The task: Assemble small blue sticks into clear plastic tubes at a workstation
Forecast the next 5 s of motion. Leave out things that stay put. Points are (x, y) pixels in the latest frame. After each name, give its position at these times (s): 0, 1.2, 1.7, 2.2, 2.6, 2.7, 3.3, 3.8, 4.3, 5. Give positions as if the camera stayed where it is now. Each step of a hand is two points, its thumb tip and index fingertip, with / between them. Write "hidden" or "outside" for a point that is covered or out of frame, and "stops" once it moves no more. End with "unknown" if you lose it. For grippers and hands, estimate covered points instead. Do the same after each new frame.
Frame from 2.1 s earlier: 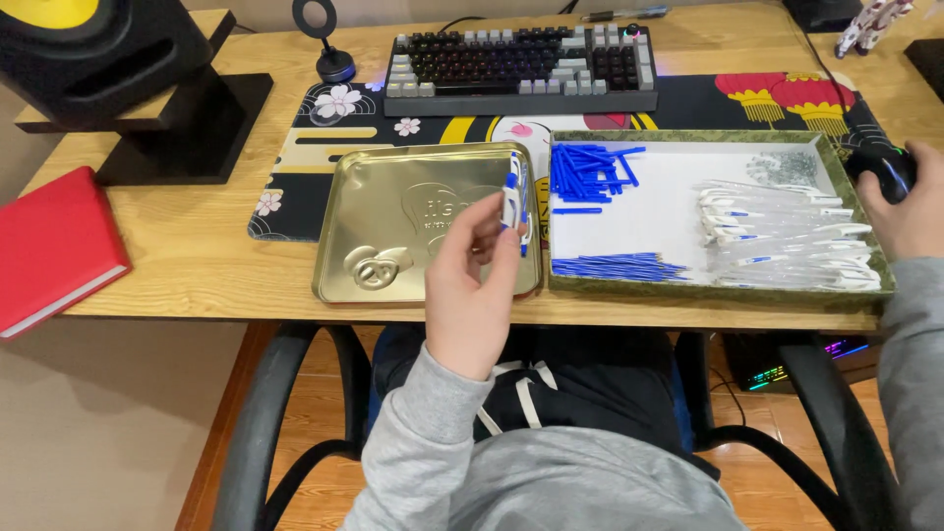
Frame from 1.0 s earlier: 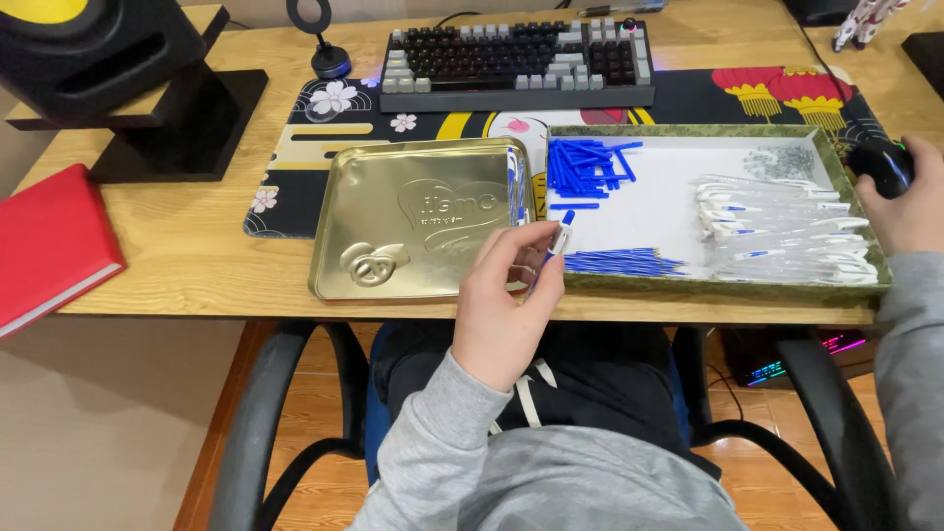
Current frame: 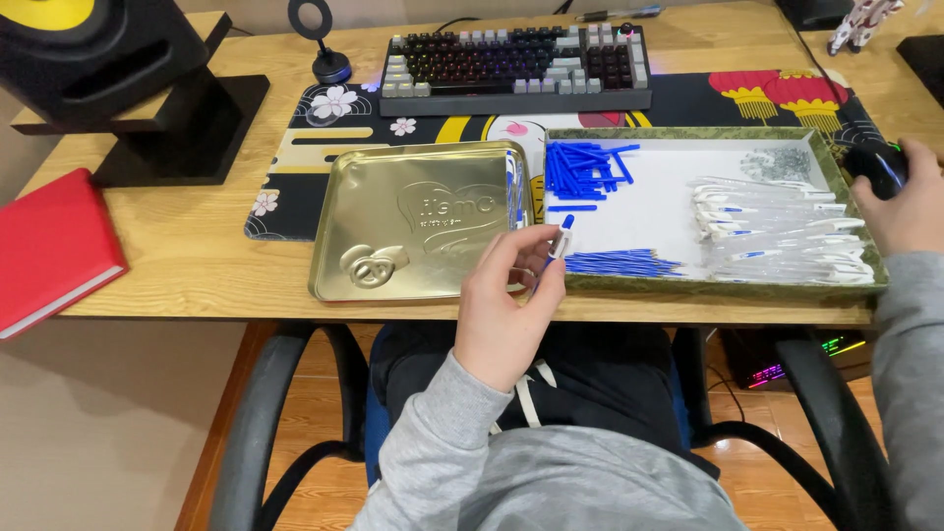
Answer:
clear pen barrel with white clip: (556, 251) (553, 255) (559, 256) (559, 257) (560, 258) (560, 259) (560, 259) (560, 257) (549, 281) (541, 277)
black computer mouse: (876, 167) (860, 171) (857, 168) (855, 168) (857, 166) (856, 166) (858, 165) (864, 162) (860, 183) (860, 183)
thin blue ink refill: (894, 173) (867, 177) (861, 173) (859, 175) (860, 174) (860, 174) (861, 174) (868, 175) (913, 175) (632, 284)
left hand: (555, 267)/(559, 233) (554, 268)/(554, 236) (559, 273)/(560, 240) (560, 273)/(561, 242) (561, 275)/(562, 242) (561, 275)/(562, 242) (559, 274)/(563, 243) (563, 270)/(563, 245) (545, 252)/(530, 226) (540, 250)/(529, 232)
right hand: (864, 178)/(902, 140) (846, 181)/(858, 143) (839, 177)/(853, 139) (839, 176)/(855, 138) (840, 171)/(854, 137) (839, 170)/(855, 138) (842, 169)/(857, 137) (854, 159)/(863, 132) outside/(895, 133) (562, 269)/(546, 260)

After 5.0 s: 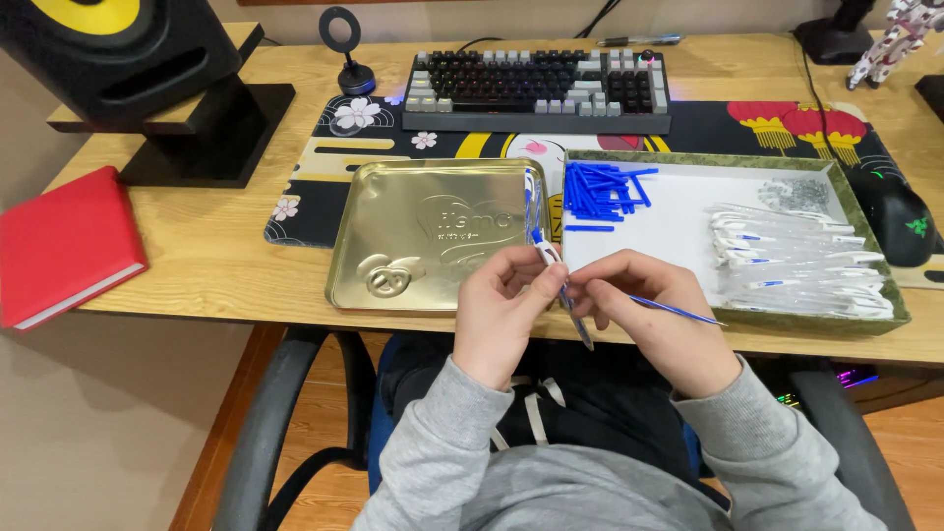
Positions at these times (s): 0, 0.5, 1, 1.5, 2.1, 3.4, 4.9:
clear pen barrel with white clip: (563, 294) (557, 280) (571, 281) (577, 296) (578, 306) (589, 332) (585, 327)
thin blue ink refill: (656, 305) (629, 306) (632, 308) (650, 279) (672, 267) (698, 215) (573, 173)
blue plastic plunger stick: hidden hidden hidden hidden hidden (683, 264) (581, 193)
left hand: (564, 267)/(552, 249) (554, 263)/(536, 251) (557, 262)/(540, 253) (575, 270)/(553, 254) (591, 279)/(568, 261) (609, 308)/(605, 304) (604, 305)/(603, 296)
right hand: (585, 287)/(570, 277) (579, 287)/(576, 286) (580, 279)/(577, 282) (587, 272)/(581, 274) (631, 256)/(601, 281) (657, 228)/(657, 242) (573, 183)/(581, 175)

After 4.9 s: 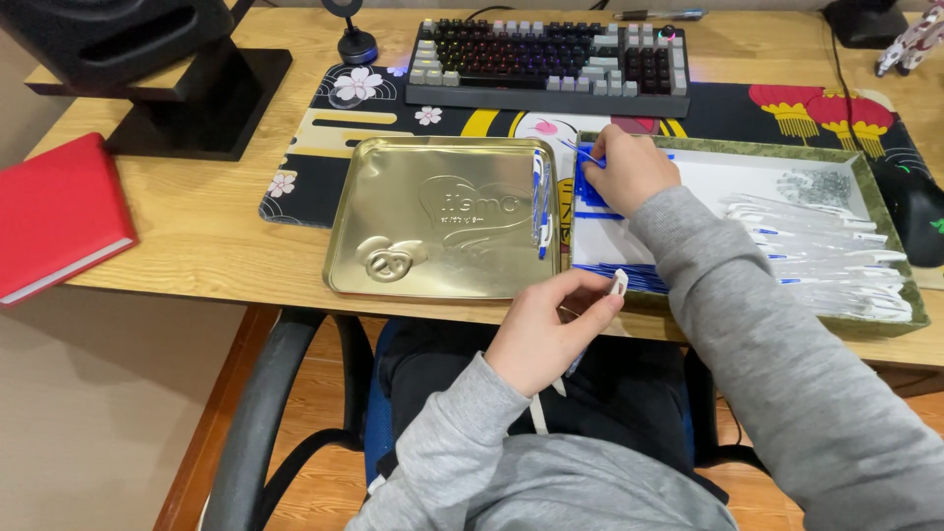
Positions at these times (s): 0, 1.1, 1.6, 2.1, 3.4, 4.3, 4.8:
clear pen barrel with white clip: (594, 322) (650, 186) (776, 88) (740, 180) (845, 168) (853, 158) (857, 265)
thin blue ink refill: (586, 156) (749, 165) (892, 76) (789, 190) (847, 177) (862, 165) (903, 235)
thin blue ink refill: hidden (621, 215) (659, 232) (650, 228) hidden hidden hidden
left hand: (616, 299)/(615, 290) (574, 260)/(586, 254) (618, 295)/(627, 294) (617, 290)/(623, 294) (687, 301)/(649, 264) (656, 314)/(652, 263) (543, 256)/(522, 210)
right hand: (585, 166)/(594, 158) (651, 190)/(641, 184) (786, 70)/(780, 92) (692, 187)/(694, 199) (839, 198)/(859, 217) (838, 177)/(850, 195) (857, 274)/(844, 245)

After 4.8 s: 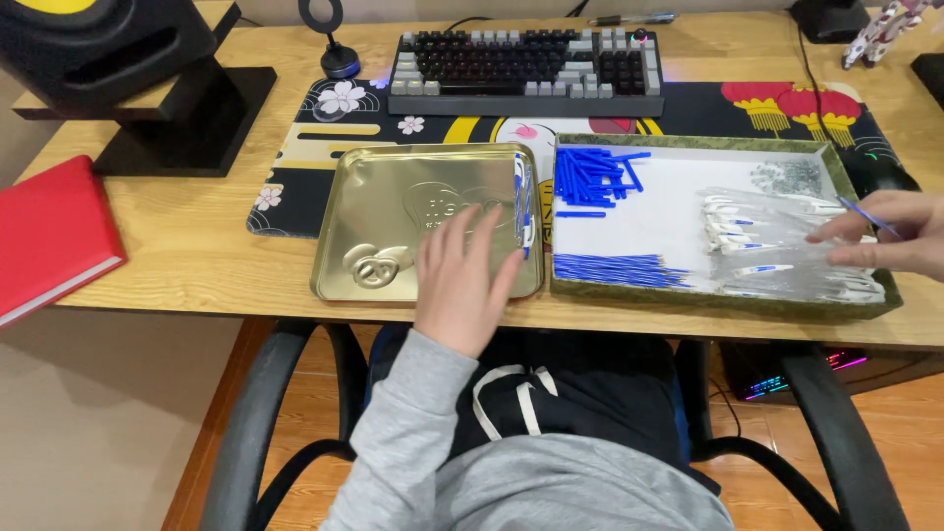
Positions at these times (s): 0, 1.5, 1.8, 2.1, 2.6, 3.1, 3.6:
clear pen barrel with white clip: (519, 195) (519, 195) (519, 195) (519, 195) (516, 195) (514, 194) (497, 204)
black computer mouse: (885, 180) (885, 180) (885, 180) (885, 180) (877, 179) (866, 177) (869, 179)
thin blue ink refill: (870, 218) hidden (937, 137) (935, 140) (913, 154) (887, 171) (907, 168)
left hand: (521, 253)/(500, 209) (478, 246)/(454, 205) (519, 246)/(507, 209) (535, 246)/(535, 210) (517, 237)/(521, 217) (514, 239)/(515, 218) (488, 237)/(487, 218)
right hand: (830, 259)/(816, 231) (897, 169)/(905, 212) (907, 172)/(891, 181) (898, 171)/(896, 202) unknown

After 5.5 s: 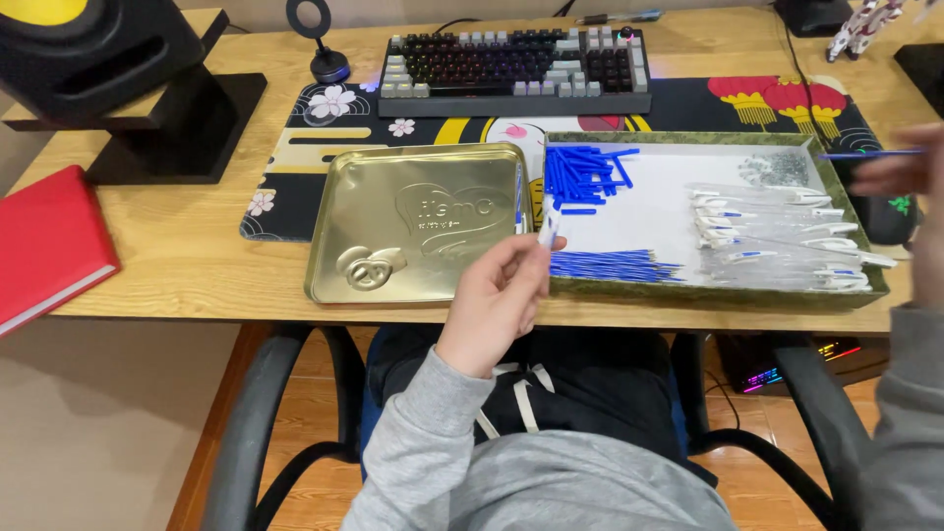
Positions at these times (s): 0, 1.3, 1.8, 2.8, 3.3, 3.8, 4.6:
clear pen barrel with white clip: (544, 243) (540, 269) (528, 259) (563, 291) (599, 329) (585, 318) (573, 308)
thin blue ink refill: (878, 155) (628, 258) (606, 278) (636, 243) (654, 222) (599, 156) (581, 146)
blue plastic plunger stick: hidden hidden hidden (592, 272) (592, 218) (593, 185) hidden
left hand: (539, 253)/(554, 245) (536, 252)/(534, 245) (527, 250)/(522, 242) (588, 289)/(566, 270) (610, 326)/(611, 314) (597, 314)/(597, 299) (579, 299)/(573, 266)
right hand: (903, 126)/(845, 149) (595, 247)/(571, 260) (570, 264)/(543, 249) (577, 246)/(567, 234) (590, 230)/(575, 212) (588, 179)/(585, 175) (566, 168)/(566, 162)

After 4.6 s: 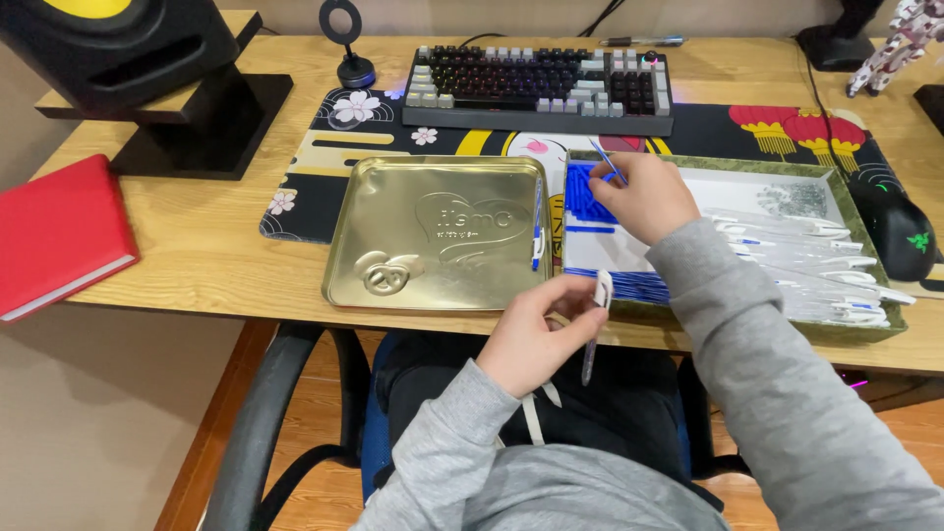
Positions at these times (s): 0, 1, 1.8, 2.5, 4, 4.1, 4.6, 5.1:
clear pen barrel with white clip: (596, 324) (663, 175) (746, 174) (824, 182) (845, 285) stops
thin blue ink refill: (609, 164) (728, 158) (778, 153) (817, 177) (845, 229) (850, 227) (873, 204) (878, 206)
left hand: (602, 316)/(597, 282) (588, 292)/(598, 290) (583, 283)/(586, 278) (586, 276)/(591, 270) (398, 249)/(374, 224) (397, 248)/(369, 224) (477, 236)/(449, 211) (544, 254)/(538, 222)
right hand: (593, 185)/(592, 178) (658, 172)/(656, 183) (703, 167)/(691, 176) (808, 199)/(839, 229) (802, 265)/(798, 258) (804, 257)/(798, 254) (826, 213)/(814, 220) (835, 214)/(817, 223)

